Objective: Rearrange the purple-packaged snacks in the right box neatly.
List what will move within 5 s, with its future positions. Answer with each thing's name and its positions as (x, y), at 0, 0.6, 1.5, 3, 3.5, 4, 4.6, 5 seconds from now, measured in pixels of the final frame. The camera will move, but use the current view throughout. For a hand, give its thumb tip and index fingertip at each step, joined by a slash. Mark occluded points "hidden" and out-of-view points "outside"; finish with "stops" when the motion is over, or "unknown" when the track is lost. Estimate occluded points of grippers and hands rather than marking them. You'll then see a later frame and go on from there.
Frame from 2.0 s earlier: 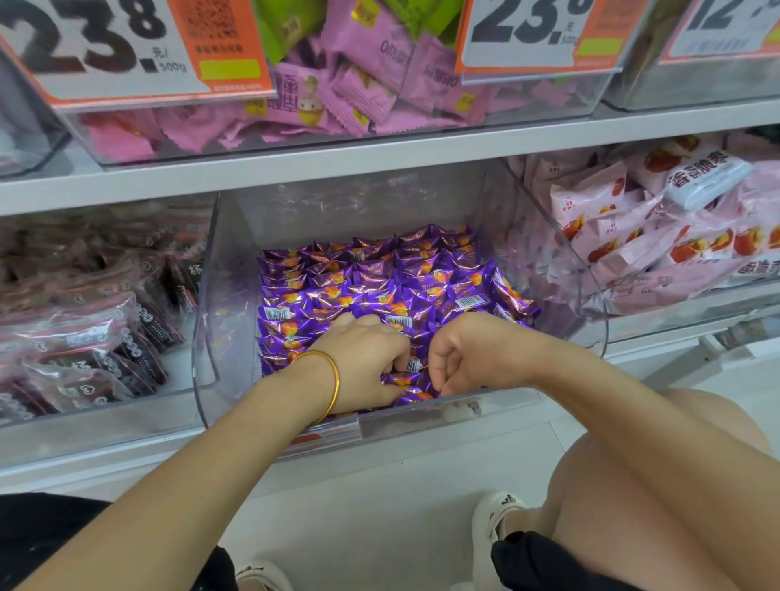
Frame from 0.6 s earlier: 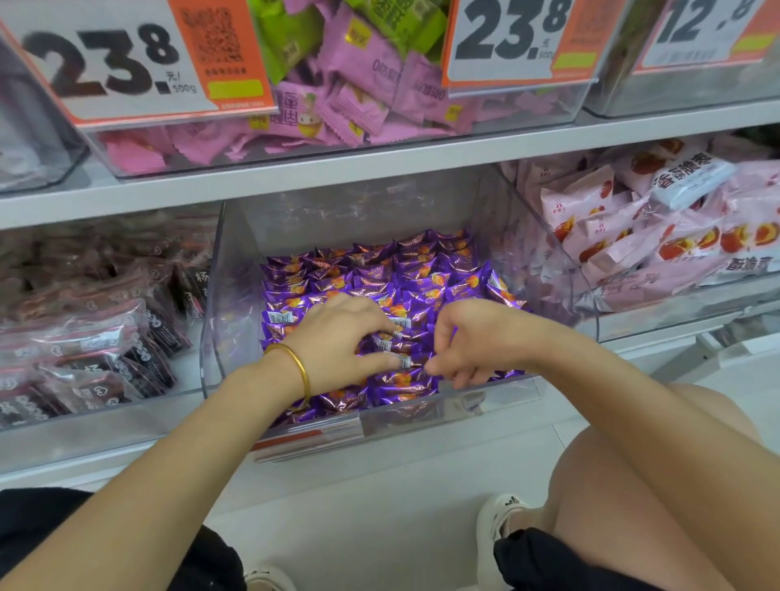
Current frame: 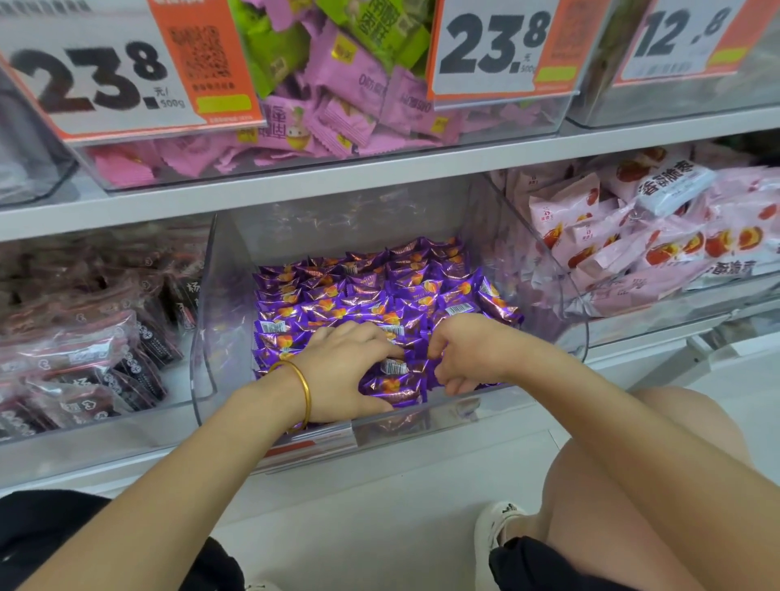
left hand: (400, 400)/(411, 345) (430, 356)/(433, 325) (437, 291)/(434, 293) (440, 306)/(435, 295) (452, 307)/(441, 288) (473, 294)/(460, 270) (441, 329)/(454, 313) (444, 338)/(447, 324)
right hand: (439, 368)/(435, 362) (499, 281)/(472, 281) (481, 309)/(469, 276) (492, 303)/(476, 282) (476, 295)/(477, 274) (483, 322)/(487, 304) (487, 325)/(464, 314) (485, 310)/(466, 296)

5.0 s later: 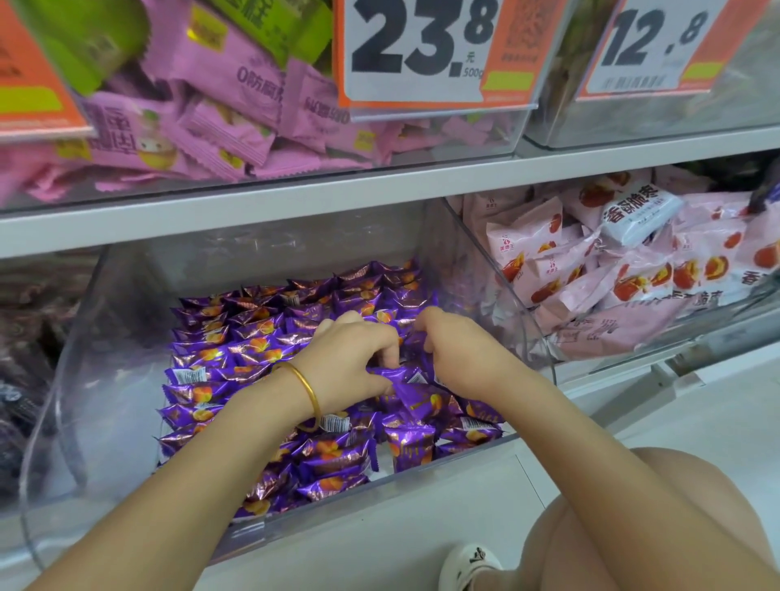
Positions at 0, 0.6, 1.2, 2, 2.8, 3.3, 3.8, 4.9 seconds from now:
purple snack packet: (403, 390) (380, 332) (382, 339) (403, 345) (419, 331) hidden hidden hidden
purple snack packet: hidden hidden hidden hidden (458, 350) (461, 356) (463, 362) (481, 322)
left hand: (395, 384)/(398, 369) (365, 331)/(367, 321) (368, 334)/(365, 329) (374, 354)/(373, 348) (416, 343)/(397, 332) (433, 322)/(425, 306) (409, 347)/(440, 343) (437, 363)/(436, 347)
right hand: (441, 348)/(422, 331) (419, 359)/(423, 356) (429, 359)/(416, 351) (448, 366)/(451, 371) (491, 376)/(483, 357) unknown

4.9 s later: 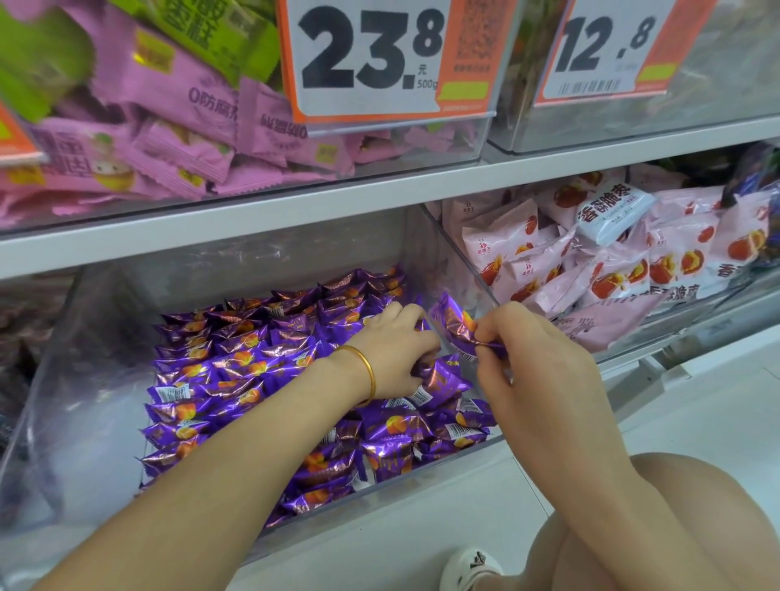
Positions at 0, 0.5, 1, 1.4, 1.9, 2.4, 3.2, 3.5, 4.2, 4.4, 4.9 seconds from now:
purple snack packet: (459, 327) (459, 327) (457, 330) (426, 342) (405, 355) hidden hidden hidden hidden hidden hidden
purple snack packet: (392, 424) (392, 424) (392, 424) (392, 424) (392, 424) (392, 424) (392, 424) (392, 424) (392, 424) (387, 424) (373, 430)
left hand: (423, 369)/(422, 352) (437, 366)/(427, 337) (425, 361)/(415, 324) (381, 361)/(371, 352) (381, 383)/(369, 368) (400, 376)/(396, 355) (375, 379)/(374, 383) (393, 386)/(387, 381) (387, 385)/(379, 382) (401, 428)/(406, 394) (364, 413)/(359, 396)
right hand: (493, 360)/(489, 349) (490, 359)/(485, 349) (490, 371)/(485, 356) (457, 347)/(430, 315) (432, 379)/(415, 348) (431, 365)/(417, 351) (459, 369)/(433, 361) (464, 378)/(454, 381) (403, 373)/(401, 375) (416, 372)/(405, 376) (405, 429)/(410, 420)

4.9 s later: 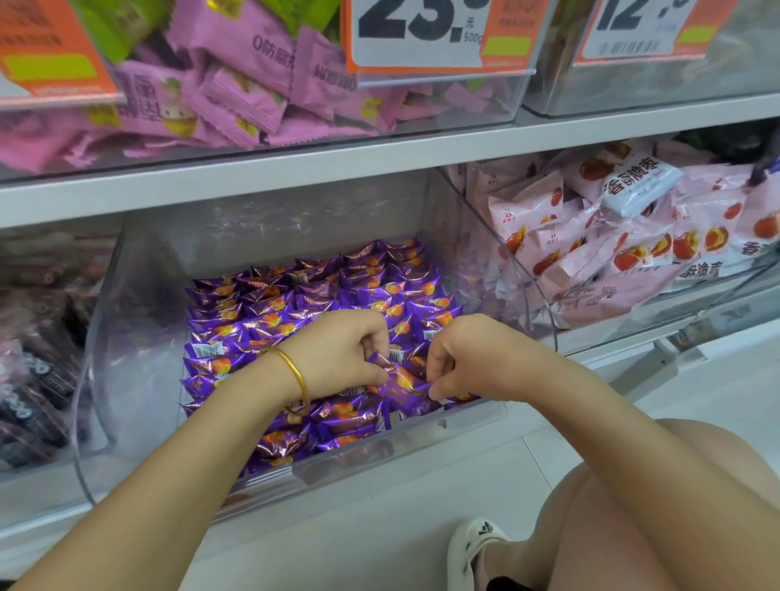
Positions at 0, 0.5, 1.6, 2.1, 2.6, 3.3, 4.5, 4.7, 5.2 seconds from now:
purple snack packet: (401, 383) (378, 331) (377, 319) (377, 317) (384, 319) (382, 318) hidden hidden hidden
purple snack packet: hidden hidden hidden hidden hidden (411, 394) (436, 309) (437, 306) (435, 300)
left hand: (388, 374)/(384, 357) (366, 338)/(351, 330) (370, 323)/(354, 318) (366, 321)/(353, 317) (372, 330)/(360, 326) (369, 327)/(358, 324) (419, 387)/(424, 372) (426, 401)/(448, 349) (433, 397)/(430, 365)
right hand: (427, 389)/(432, 382) (415, 398)/(416, 385) (413, 408)/(427, 385) (420, 363)/(407, 373) (424, 393)/(392, 415) (420, 390)/(424, 382) (447, 300)/(449, 301) (448, 296)/(452, 297) (458, 293)/(459, 292)

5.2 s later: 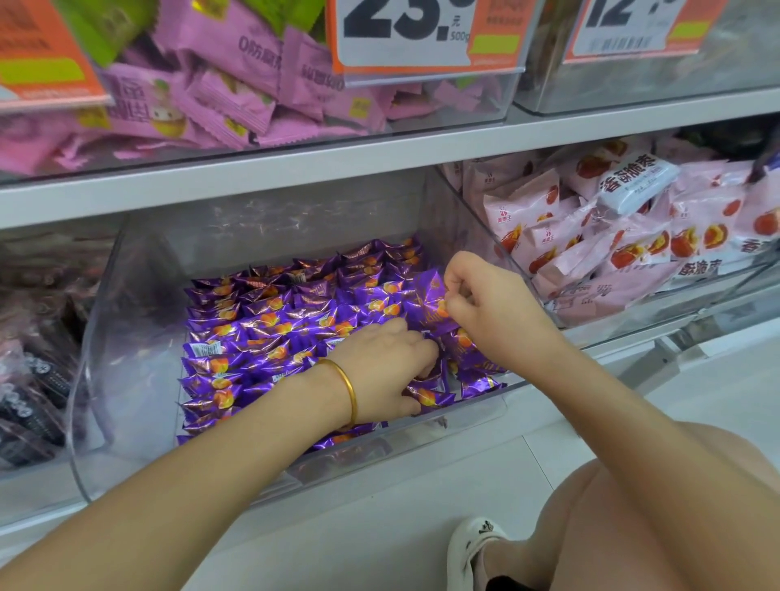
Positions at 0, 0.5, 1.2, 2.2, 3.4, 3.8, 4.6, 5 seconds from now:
purple snack packet: (430, 299) (430, 331) (410, 348) hidden hidden hidden hidden hidden
purple snack packet: hidden hidden hidden hidden (474, 384) (476, 382) (455, 330) (484, 284)
left hand: (429, 395)/(427, 364) (423, 378)/(408, 354) (391, 383)/(410, 376) (412, 387)/(406, 385) (453, 368)/(482, 369) (472, 367)/(479, 372) (441, 302)/(441, 280) (476, 362)/(515, 345)
right hand: (454, 292)/(454, 291) (450, 328)/(458, 331) (423, 391)/(423, 377) (438, 393)/(415, 405) (500, 290)/(452, 273) (511, 294)/(453, 271) (445, 331)/(457, 302) (493, 301)/(497, 278)

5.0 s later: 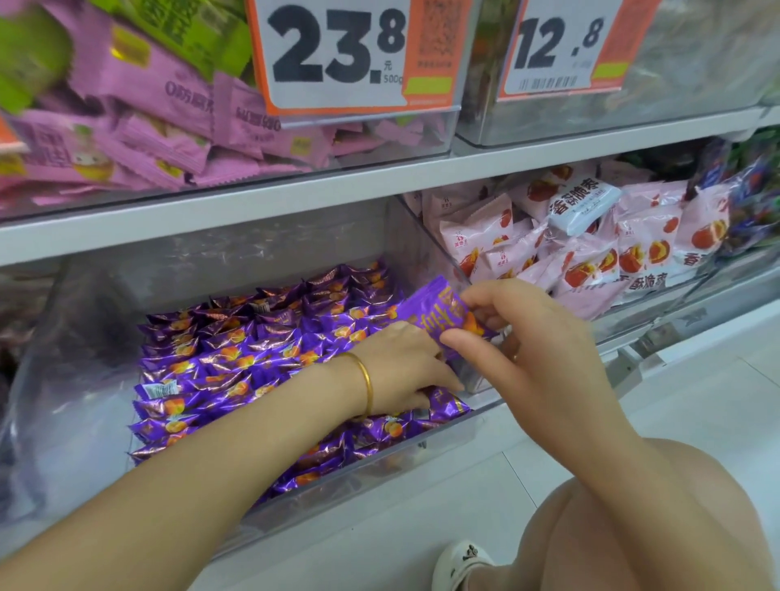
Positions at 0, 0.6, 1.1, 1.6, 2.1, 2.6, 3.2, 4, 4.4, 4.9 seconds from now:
purple snack packet: (438, 313) (437, 308) (427, 311) (416, 323) (415, 344) (396, 340) (389, 350) (392, 348) hidden hidden
left hand: (443, 386)/(480, 366) (456, 394)/(461, 374) (451, 380)/(452, 375) (420, 406)/(423, 387) (406, 403)/(423, 390) (390, 395)/(400, 374) (370, 384)/(370, 384) (376, 453)/(379, 361) (331, 391)/(318, 340) (264, 346)/(244, 308)
right hand: (446, 330)/(450, 306) (444, 325)/(448, 300) (435, 327)/(437, 304) (424, 317)/(413, 290) (431, 329)/(415, 323) (428, 338)/(402, 324) (414, 377)/(415, 353) (420, 413)/(423, 388) (355, 361)/(356, 320) (306, 339)/(321, 293)

